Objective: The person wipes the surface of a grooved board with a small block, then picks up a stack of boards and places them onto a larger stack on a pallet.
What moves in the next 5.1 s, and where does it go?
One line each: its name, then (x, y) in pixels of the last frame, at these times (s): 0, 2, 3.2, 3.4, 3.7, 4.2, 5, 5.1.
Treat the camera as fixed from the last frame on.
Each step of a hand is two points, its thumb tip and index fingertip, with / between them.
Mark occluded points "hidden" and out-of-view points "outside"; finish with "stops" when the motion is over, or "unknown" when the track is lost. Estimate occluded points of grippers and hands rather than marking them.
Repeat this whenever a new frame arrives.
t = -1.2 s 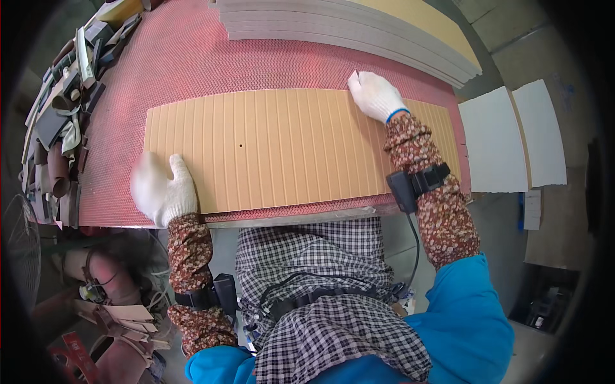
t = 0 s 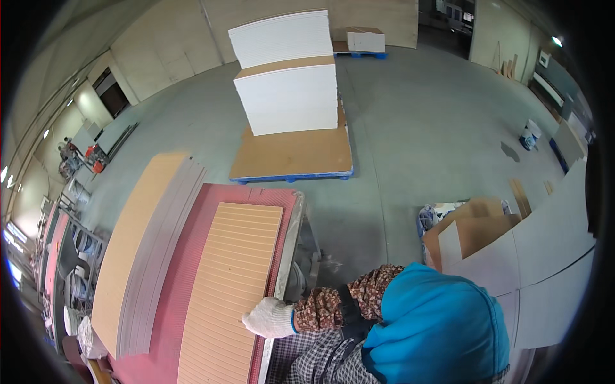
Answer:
tan grooved board: (229, 293) (235, 282) (216, 271) (223, 266) (222, 266) (226, 281) (237, 303) (237, 303)
small white sanding block: (244, 318) (250, 288) (237, 288) (244, 281) (243, 281) (244, 295) (281, 279) (285, 281)
left hand: outside (201, 382)/outside (191, 377)/outside (194, 366)/(188, 375) (189, 372)/(191, 380) outside (213, 382)/outside (213, 381)/outside
right hand: (256, 327)/(257, 317) (259, 297)/(261, 287) (255, 295)/(255, 289) (261, 288)/(262, 284) (260, 291)/(256, 282) (255, 302)/(257, 295) (285, 286)/(287, 279) (288, 288)/(291, 281)

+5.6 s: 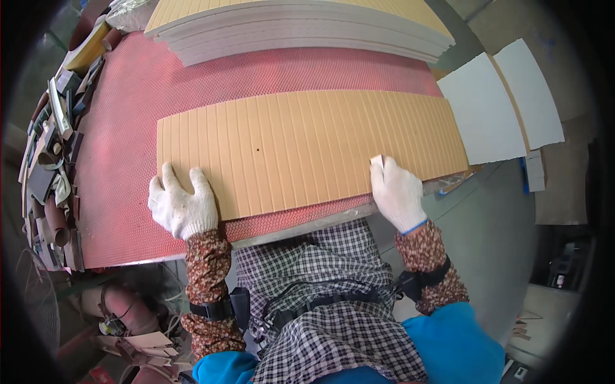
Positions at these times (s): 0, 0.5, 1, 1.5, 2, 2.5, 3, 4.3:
tan grooved board: (321, 146) (321, 146) (320, 145) (319, 144) (319, 146) (319, 146) (328, 142) (334, 142)
small white sanding block: (377, 161) (351, 73) (373, 149) (374, 193) (353, 85) (356, 94) (369, 177) (350, 82)
left hand: (193, 171)/(164, 165) (194, 171)/(164, 165) (191, 169)/(162, 164) (192, 167)/(163, 162) (191, 171)/(161, 165) (195, 168)/(167, 163) (191, 166)/(165, 159) (206, 190)/(184, 178)
right hand: (375, 163)/(384, 169) (350, 75)/(355, 79) (372, 157)/(378, 155) (373, 199)/(377, 196) (352, 90)/(357, 97) (356, 101)/(361, 105) (369, 184)/(375, 183) (349, 85)/(356, 94)

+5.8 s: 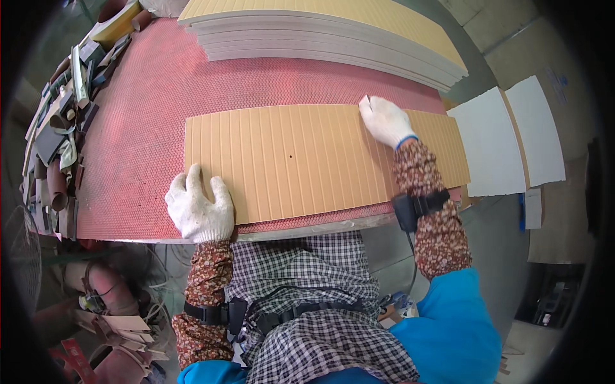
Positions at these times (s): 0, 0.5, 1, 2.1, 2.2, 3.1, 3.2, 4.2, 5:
small white sanding block: (365, 101) (371, 121) (379, 204) (359, 108) (363, 121) (362, 152) (362, 141) (371, 187) (350, 117)
right hand: (365, 101)/(370, 111) (371, 126)/(376, 129) (377, 211)/(379, 199) (360, 110)/(365, 119) (363, 125)/(368, 133) (362, 157)/(367, 159) (361, 146)/(366, 150) (365, 197)/(373, 190) (349, 123)/(355, 126)

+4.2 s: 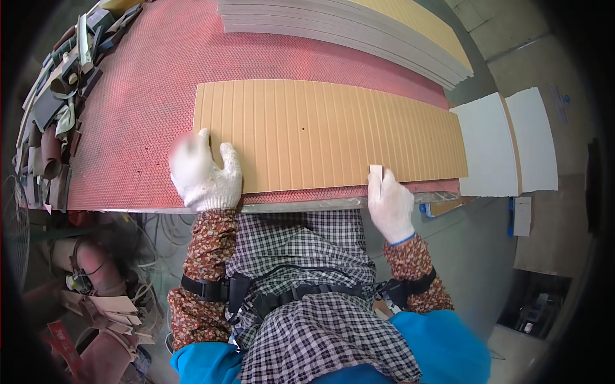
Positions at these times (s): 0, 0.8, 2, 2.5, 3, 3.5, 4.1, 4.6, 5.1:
small white sanding block: (376, 171) (359, 102) (365, 188) (355, 123) (347, 71) (360, 163) (355, 187) (342, 74) (346, 95)
right hand: (370, 179)/(377, 174) (358, 107)/(362, 112) (362, 196)/(364, 184) (354, 130)/(357, 133) (348, 74)/(353, 82) (356, 172)/(361, 163) (351, 195)/(353, 186) (341, 78)/(345, 83) (345, 102)/(351, 104)

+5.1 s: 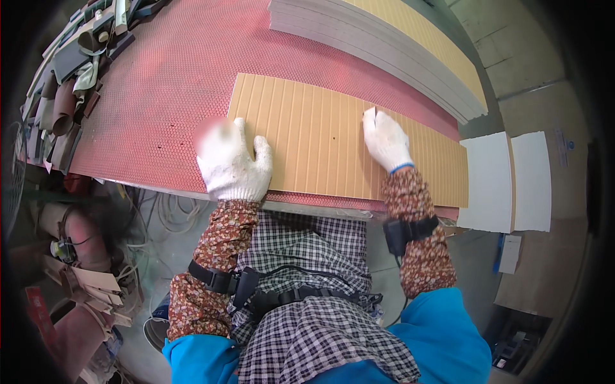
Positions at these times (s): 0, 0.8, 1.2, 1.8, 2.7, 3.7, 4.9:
tan grooved board: (366, 148) (364, 150) (368, 145) (349, 151) (367, 149) (369, 148) (394, 153)
small white sanding block: (370, 112) (360, 198) (366, 128) (363, 152) (357, 190) (359, 150) (369, 192)
left hand: (256, 139)/(234, 121) (254, 140)/(232, 121) (259, 137)/(239, 117) (265, 139)/(246, 131) (255, 139)/(235, 121) (257, 139)/(236, 121) (281, 148)/(268, 124)
right hand: (369, 119)/(373, 121) (353, 206)/(359, 192) (364, 133)/(367, 136) (362, 82)/(366, 90) (354, 199)/(359, 188) (358, 160)/(361, 157) (366, 206)/(369, 195)

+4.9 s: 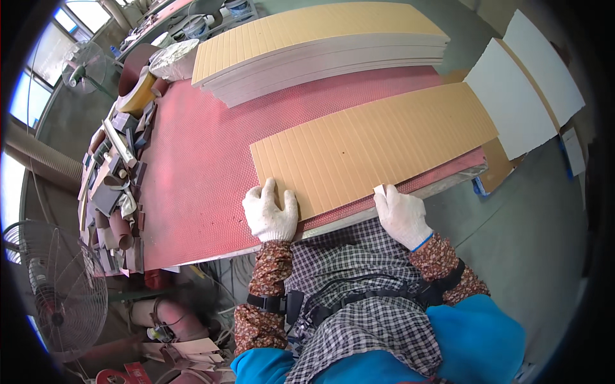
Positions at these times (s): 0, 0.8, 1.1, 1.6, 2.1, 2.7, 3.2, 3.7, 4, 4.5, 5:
tan grooved board: (382, 143) (370, 147) (374, 147) (373, 147) (381, 149) (381, 146) (378, 148) (374, 148) (373, 149) (370, 151) hidden
small white sanding block: (380, 190) (347, 108) (338, 98) (363, 158) (373, 169) (335, 97) (377, 171) (378, 191) (346, 118) (344, 116) (384, 196)
right hand: (383, 203)/(382, 192) (346, 107)/(356, 114) (338, 102)/(345, 104) (364, 164)/(372, 168) (373, 173)/(383, 177) (339, 106)/(342, 106) (380, 180)/(382, 173) (376, 198)/(380, 193) (347, 120)/(356, 126) (347, 120)/(356, 124) (381, 204)/(383, 193)

